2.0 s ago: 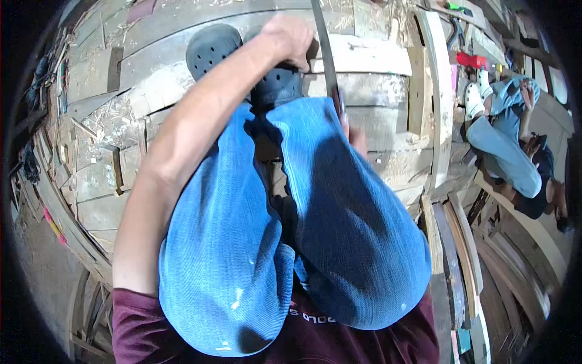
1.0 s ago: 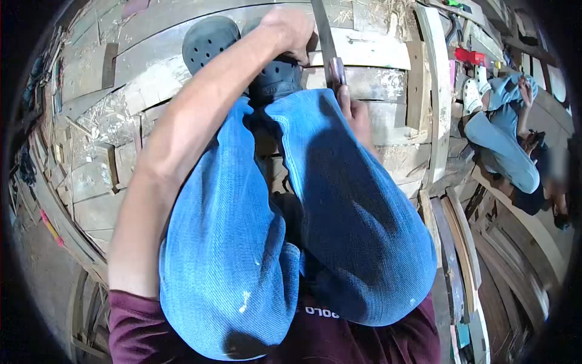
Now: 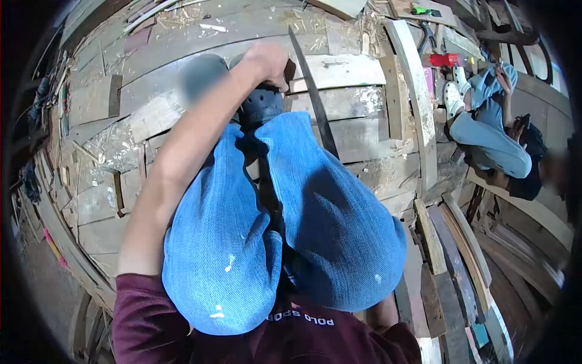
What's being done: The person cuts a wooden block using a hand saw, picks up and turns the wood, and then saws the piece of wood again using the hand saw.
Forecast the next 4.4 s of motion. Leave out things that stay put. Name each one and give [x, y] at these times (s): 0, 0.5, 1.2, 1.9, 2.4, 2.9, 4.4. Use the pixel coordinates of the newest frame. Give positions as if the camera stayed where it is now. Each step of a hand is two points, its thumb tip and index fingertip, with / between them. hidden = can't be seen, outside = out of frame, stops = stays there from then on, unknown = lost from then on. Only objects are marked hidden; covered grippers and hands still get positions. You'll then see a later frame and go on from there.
hand saw: [318, 109] [337, 111] [399, 160] [400, 157] [399, 151] [330, 88] [307, 67]
small dark wooden block: [288, 70] [293, 65] [303, 72] [309, 76] [302, 76] [300, 63] hidden
left hand: [283, 89]/[273, 69] [289, 75]/[277, 58] [292, 81]/[289, 61] [303, 77]/[301, 56] [298, 66]/[295, 60] [285, 68]/[286, 59] [283, 68]/[282, 61]
right hand: [341, 208]/[341, 199] [364, 230]/[360, 236] [372, 257]/[372, 258] [375, 252]/[373, 249] [374, 239]/[373, 235] [349, 209]/[345, 212] [343, 164]/[340, 173]

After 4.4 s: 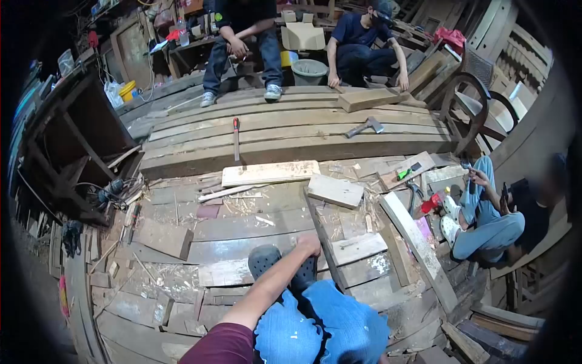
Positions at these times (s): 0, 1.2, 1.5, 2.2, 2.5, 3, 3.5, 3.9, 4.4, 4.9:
hand saw: [327, 250] [331, 249] [330, 248] [329, 248] [333, 254] [337, 261] [336, 256] stops
right hand: [356, 306]/[356, 314] [359, 323]/[358, 331] [358, 323]/[357, 331] [354, 322]/[353, 331] [351, 320]/[351, 329] [348, 308]/[346, 320] [348, 310]/[346, 318] [348, 310]/[349, 319] [351, 311]/[349, 321] [347, 314]/[349, 319]

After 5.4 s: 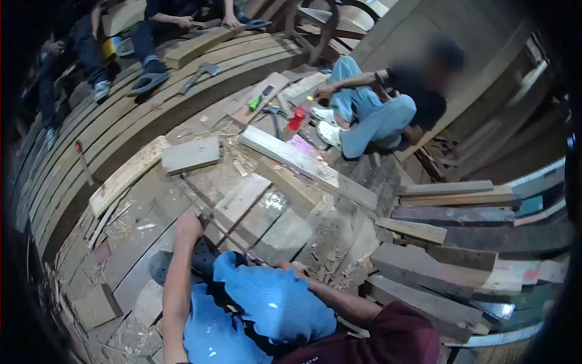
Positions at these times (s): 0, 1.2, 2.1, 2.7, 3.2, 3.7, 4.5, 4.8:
right hand: [266, 271]/[273, 275] [261, 266]/[268, 273] [264, 267]/[273, 277] [260, 264]/[267, 276] [264, 265]/[268, 276] [262, 258]/[267, 270] [254, 266]/[261, 277] [252, 266]/[259, 277]

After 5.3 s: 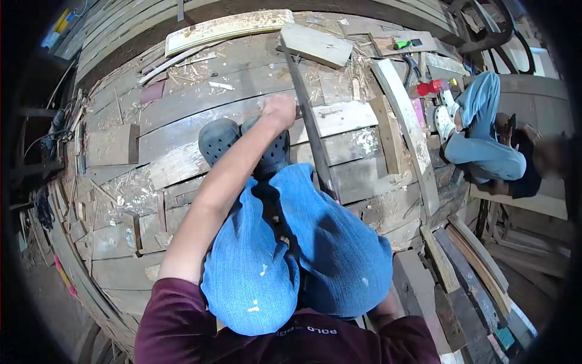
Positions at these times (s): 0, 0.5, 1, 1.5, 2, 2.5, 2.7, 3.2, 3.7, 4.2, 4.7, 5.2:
hand saw: [309, 123] [332, 133] [317, 136] [298, 126] [289, 124] [285, 115] [289, 117] [296, 132] [290, 131] [291, 115] [291, 122] [294, 130]
small dark wooden block: [297, 112] [297, 106] [279, 111] [274, 121] [265, 118] [265, 115] [266, 116] [265, 118] [272, 123] [267, 118] stops
left hand: [287, 118]/[287, 114] [286, 116]/[282, 113] [267, 123]/[263, 118] [263, 129]/[261, 126] [265, 127]/[262, 120] [266, 127]/[263, 119] [265, 126]/[265, 117] [265, 127]/[263, 122] [266, 129]/[264, 121] [264, 126]/[262, 120] stops
right hand: [325, 198]/[322, 211] [366, 206]/[367, 213] [348, 211]/[347, 216] [328, 200]/[332, 211] [322, 193]/[323, 204] [322, 191]/[320, 209] [324, 188]/[322, 205] [321, 193]/[323, 210] [323, 197]/[320, 199] [324, 191]/[324, 211] [328, 201]/[327, 214] [331, 208]/[330, 218]

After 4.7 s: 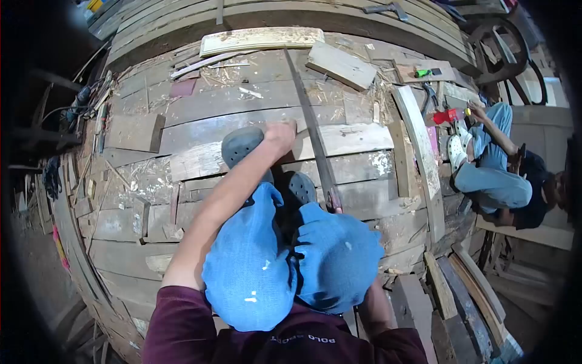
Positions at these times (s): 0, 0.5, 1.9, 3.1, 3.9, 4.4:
small dark wooden block: [291, 126] [290, 126] [296, 140] stops
left hand: [290, 135]/[288, 127] [289, 134]/[289, 127] [294, 159]/[289, 138] [296, 156]/[294, 129] stops

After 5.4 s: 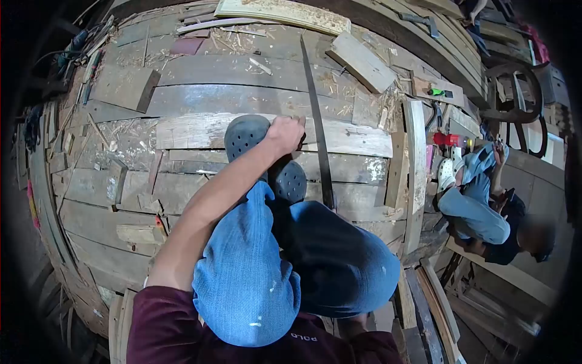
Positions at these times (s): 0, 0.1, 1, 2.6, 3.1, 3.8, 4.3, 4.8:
left hand: [297, 146]/[299, 121] [296, 145]/[299, 121] [298, 140]/[300, 123] [301, 132]/[298, 127] stops

